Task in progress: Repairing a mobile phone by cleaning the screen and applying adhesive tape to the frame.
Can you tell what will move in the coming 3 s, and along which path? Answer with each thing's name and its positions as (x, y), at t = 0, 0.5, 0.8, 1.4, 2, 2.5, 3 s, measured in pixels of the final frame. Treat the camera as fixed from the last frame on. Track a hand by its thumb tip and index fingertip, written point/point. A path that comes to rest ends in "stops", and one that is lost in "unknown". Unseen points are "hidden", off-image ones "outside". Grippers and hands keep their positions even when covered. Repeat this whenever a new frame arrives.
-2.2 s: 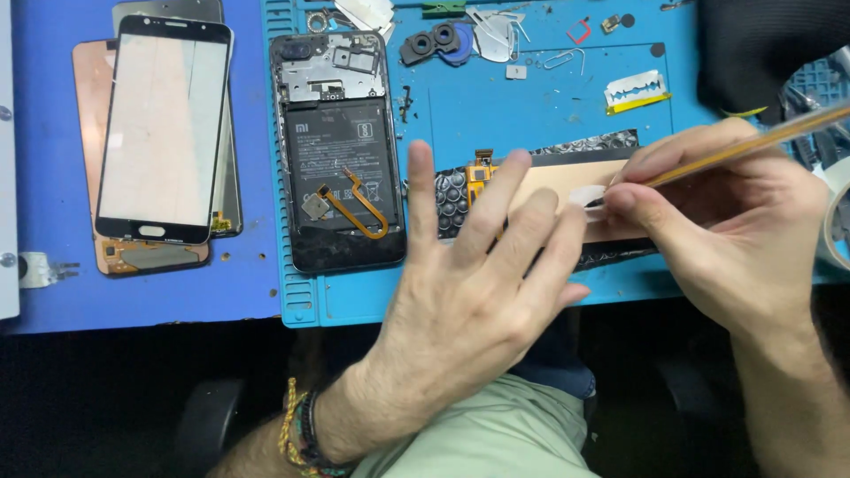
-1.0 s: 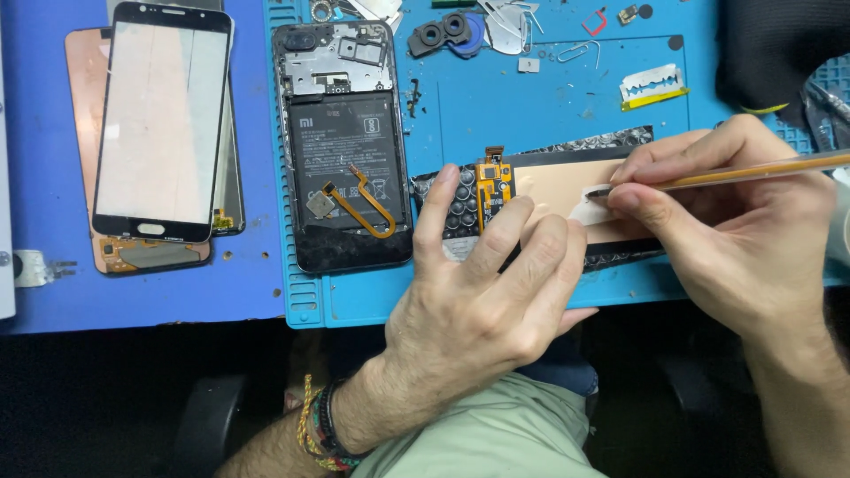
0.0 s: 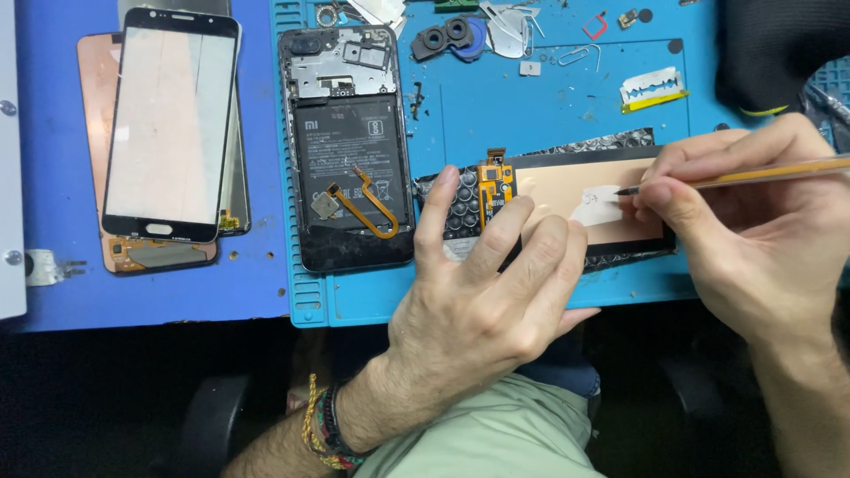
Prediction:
orange ballpoint pen: (746, 175) (739, 189) (739, 185) (744, 184) (774, 180) (745, 116) (688, 87)
copper-backed display panel with white label: (578, 198) (576, 198) (574, 198) (575, 197) (580, 198) (589, 208) (594, 207)
left hand: (611, 288)/(569, 230) (608, 286)/(568, 230) (610, 289)/(568, 230) (609, 286)/(567, 229) (613, 287)/(569, 230) (590, 372)/(539, 356) (574, 279)/(486, 164)
right hand: (643, 175)/(695, 179) (627, 192)/(673, 196) (629, 191)/(679, 195) (634, 189)/(685, 190) (696, 159)/(745, 161) (749, 155)/(786, 83) (606, 233)/(617, 159)

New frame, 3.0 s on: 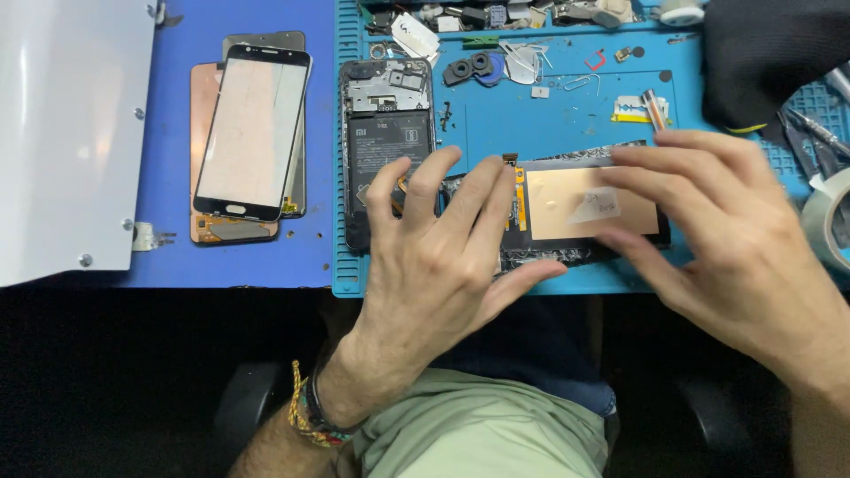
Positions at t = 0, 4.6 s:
left hand: (572, 266)/(500, 170) (284, 185)/(194, 120)
right hand: (601, 234)/(606, 172) outside/(825, 326)

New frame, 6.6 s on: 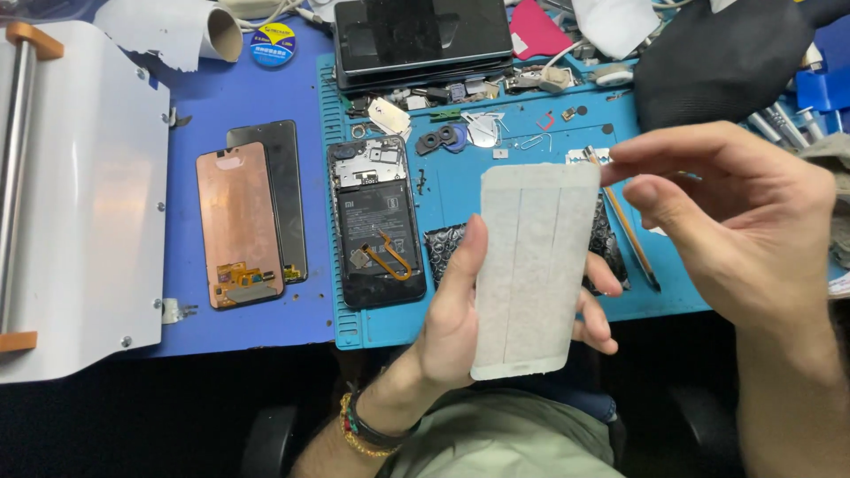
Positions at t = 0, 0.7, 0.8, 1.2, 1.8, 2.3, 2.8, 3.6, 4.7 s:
phone front glass: (534, 270) (552, 282) (554, 285) (536, 270) (510, 261) (462, 224) (497, 236) (547, 252) (566, 264)
white masking tape strip: (571, 270) (578, 273) (580, 276) (567, 240) (567, 259) (635, 333) (689, 256) hidden hidden
white masking tape strip: (534, 270) (551, 282) (552, 285) (539, 270) (511, 261) (462, 224) (497, 236) (547, 244) hidden
white masking tape strip: (497, 270) (525, 295) (529, 302) (507, 276) (475, 269) (431, 242) (465, 244) (514, 253) hidden
left hand: (472, 220)/(609, 230) (510, 256)/(609, 254) (512, 266)/(601, 240) (477, 236)/(582, 211) (438, 212)/(559, 190) (375, 194)/(480, 148) (427, 185)/(549, 166) (577, 267)/(608, 236) (617, 320)/(620, 235)
right hand: (622, 181)/(625, 150) (627, 181)/(633, 198) (622, 190)/(627, 203) (571, 252)/(576, 245) (609, 275)/(616, 295) (721, 371)/(747, 348) (677, 258)/(740, 216) (587, 247)/(604, 181) (608, 210)/(618, 206)

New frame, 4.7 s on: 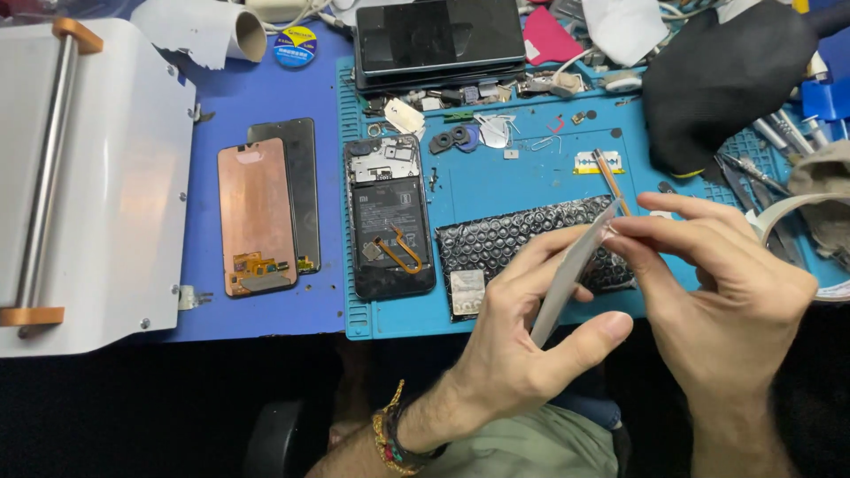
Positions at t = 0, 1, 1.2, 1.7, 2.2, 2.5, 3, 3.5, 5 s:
phone front glass: (572, 272) (563, 266) (554, 287) (566, 296) (563, 296) (567, 300) (484, 236) (495, 228) (576, 298)
white masking tape strip: hidden (559, 262) (553, 286) (564, 296) (560, 296) (564, 300) (564, 382) (552, 348) (688, 323)
white masking tape strip: hidden (530, 273) (519, 274) (536, 297) (540, 300) (544, 303) (453, 253) (465, 245) (554, 293)
left hand: (620, 325)/(623, 246) (585, 300)/(601, 217) (543, 272)/(570, 195) (513, 244)/(623, 249) (519, 248)/(618, 288) (508, 243)/(612, 284) (400, 194)/(503, 160) (408, 192)/(513, 144) (530, 243)/(624, 297)
right hand: (613, 223)/(622, 219) (609, 235)/(637, 212) (637, 221)/(644, 180) (581, 190)/(586, 184) (572, 190)/(593, 193) (571, 214)/(587, 211) outside/(622, 465) (735, 379)/(706, 281) (579, 206)/(577, 193)

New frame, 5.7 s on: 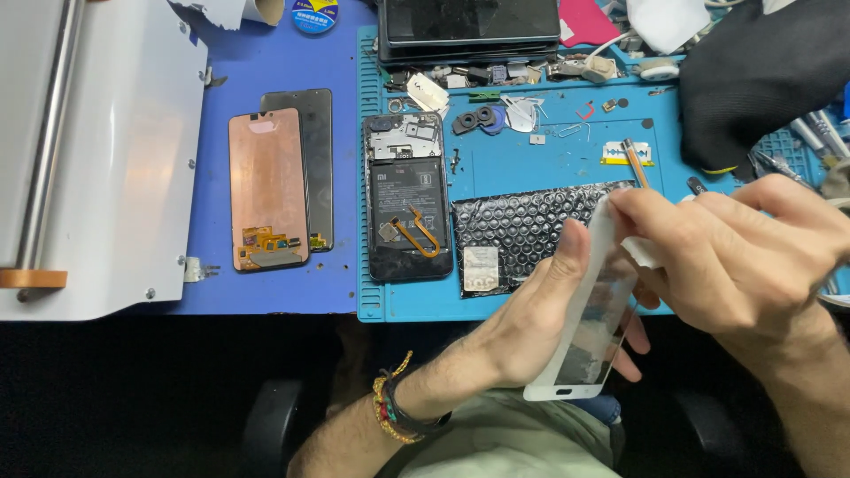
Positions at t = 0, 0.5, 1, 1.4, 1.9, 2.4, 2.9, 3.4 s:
phone front glass: (594, 299) (533, 229) (531, 204) (521, 225) (563, 231) stops
white masking tape strip: (644, 252) (699, 334) (752, 413) (794, 476) (761, 314) (631, 356) (574, 336) (586, 343)
white masking tape strip: (579, 292) (563, 369) (650, 385) (725, 398) (681, 301) hidden hidden hidden
left hand: (568, 226)/(655, 299) (452, 166)/(579, 146) (514, 177)/(520, 135) (574, 261)/(509, 199) (558, 432)/(494, 262) (672, 440)/(629, 279) (577, 322)/(585, 282) (583, 341)/(581, 337)
right hand: (633, 244)/(629, 195) outside/(611, 449) (818, 461)/(845, 474) (774, 370)/(796, 390) (732, 305)/(775, 311) (608, 379)/(617, 351) (593, 323)/(608, 316) (702, 358)/(609, 235)

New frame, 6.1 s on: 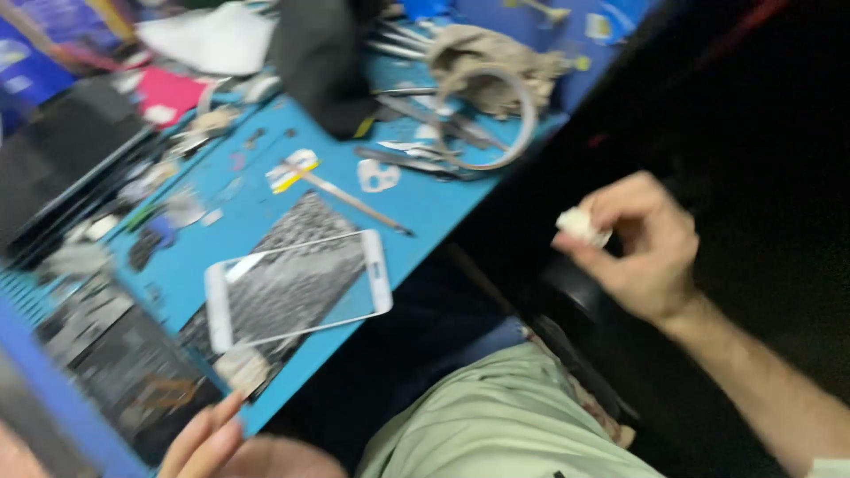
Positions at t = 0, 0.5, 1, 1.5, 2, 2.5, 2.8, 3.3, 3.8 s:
roll of masking tape: (485, 117) (485, 117) (485, 117) (499, 109) (496, 124) (412, 249) (407, 221) (402, 219) (421, 233)
right hand: (561, 235)/(597, 224) outside (649, 294)/(644, 273) (476, 187)/(477, 163) (439, 187)/(459, 198) (364, 350)/(353, 302) (345, 316)/(303, 272) (315, 331)/(298, 320) (317, 358)/(296, 347)

